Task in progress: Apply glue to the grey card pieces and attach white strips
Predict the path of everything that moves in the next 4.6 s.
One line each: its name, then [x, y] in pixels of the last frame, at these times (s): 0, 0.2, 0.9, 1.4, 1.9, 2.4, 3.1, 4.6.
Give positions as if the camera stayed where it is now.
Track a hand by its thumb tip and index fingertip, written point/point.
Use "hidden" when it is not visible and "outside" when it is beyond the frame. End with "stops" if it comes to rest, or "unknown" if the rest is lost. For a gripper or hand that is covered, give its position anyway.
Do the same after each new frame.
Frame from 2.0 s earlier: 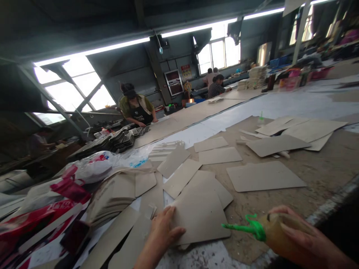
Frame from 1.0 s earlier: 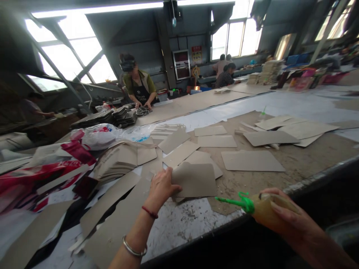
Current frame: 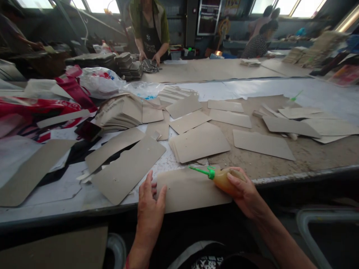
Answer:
glue bottle with green nozzle: [226, 180] [224, 180] [197, 192] [197, 191] [196, 195] [209, 199] [250, 193] [184, 191]
grey card piece: [192, 189] [190, 190] [184, 192] [183, 191] [183, 191] [184, 191] [183, 192] [179, 198]
left hand: [163, 185]/[151, 172] [162, 198]/[155, 193] [168, 200]/[172, 207] [167, 201]/[172, 207] [167, 200]/[172, 207] [165, 202]/[169, 205] [166, 206]/[163, 204] [163, 206]/[167, 206]
right hand: [226, 174]/[229, 172] [225, 172]/[228, 170] [196, 194]/[197, 182] [196, 195]/[196, 183] [196, 198]/[193, 188] [209, 202]/[209, 188] [247, 194]/[249, 184] [183, 194]/[182, 183]

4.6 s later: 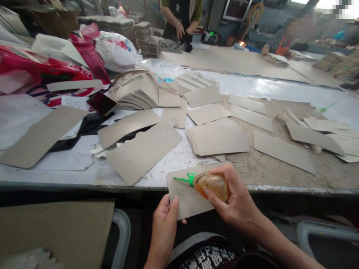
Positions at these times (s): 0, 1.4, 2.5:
glue bottle with green nozzle: [211, 186] [257, 180] [240, 181]
right hand: [208, 189]/[210, 177] [253, 180]/[257, 172] [238, 184]/[240, 173]

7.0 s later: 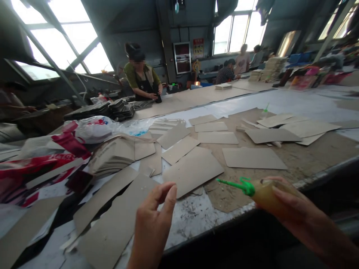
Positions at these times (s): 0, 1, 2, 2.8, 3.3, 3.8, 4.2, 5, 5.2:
glue bottle with green nozzle: [270, 196] [223, 170] [226, 173] [228, 171] [235, 169] [266, 174] [227, 215] [212, 221] [209, 225]
grey card piece: [193, 171] [193, 171] [193, 171] [190, 177] [196, 192] [204, 210] [199, 216] stops
left hand: [176, 191]/[173, 191] [178, 180]/[168, 172] [172, 188]/[163, 178] [173, 190]/[171, 201] unknown
right hand: [272, 188]/[265, 181] [223, 164]/[228, 163] [226, 168]/[231, 167] [227, 165]/[230, 164] [237, 163]/[236, 163] [268, 167]/[269, 164] [224, 219]/[225, 202] [213, 224]/[208, 211] [210, 228]/[205, 216]

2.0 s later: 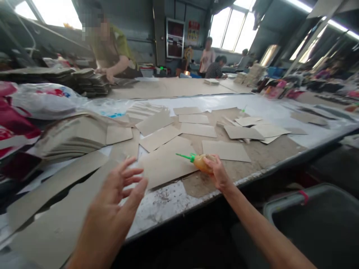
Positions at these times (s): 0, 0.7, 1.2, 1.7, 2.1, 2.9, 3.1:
glue bottle with green nozzle: [204, 163] [206, 161] [212, 159] [238, 164] [200, 200] [185, 206] [182, 210]
grey card piece: [167, 163] [169, 165] [173, 179] [179, 197] [173, 202] [170, 203] [170, 203]
left hand: [147, 175]/[138, 165] [149, 178]/[146, 189] unknown
right hand: [205, 158]/[209, 157] [206, 155]/[209, 155] [215, 153]/[214, 154] [241, 158]/[242, 156] [197, 204]/[200, 189] [186, 209]/[182, 197] [183, 213]/[179, 202]

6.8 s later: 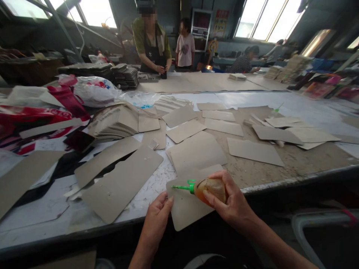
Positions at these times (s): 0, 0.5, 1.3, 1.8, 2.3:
glue bottle with green nozzle: [210, 191] [207, 192] [227, 187] [247, 181] [245, 182]
left hand: [176, 195]/[178, 189] [175, 195]/[177, 188] [174, 196]/[174, 190] [173, 195]/[171, 192] unknown
right hand: [208, 194]/[211, 183] [206, 194]/[207, 184] [227, 189]/[226, 180] [245, 182]/[247, 175] [244, 182]/[246, 175]

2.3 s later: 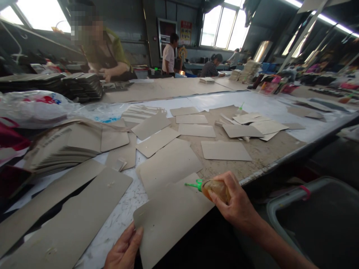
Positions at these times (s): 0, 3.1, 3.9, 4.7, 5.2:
glue bottle with green nozzle: [215, 191] [174, 186] [220, 191] [189, 211] [179, 218]
grey card piece: [169, 166] [169, 166] [171, 170] [164, 206] [161, 209]
right hand: [214, 191]/[215, 184] [171, 179]/[176, 178] [222, 183]/[220, 181] [186, 211]/[190, 198] [175, 219]/[178, 205]

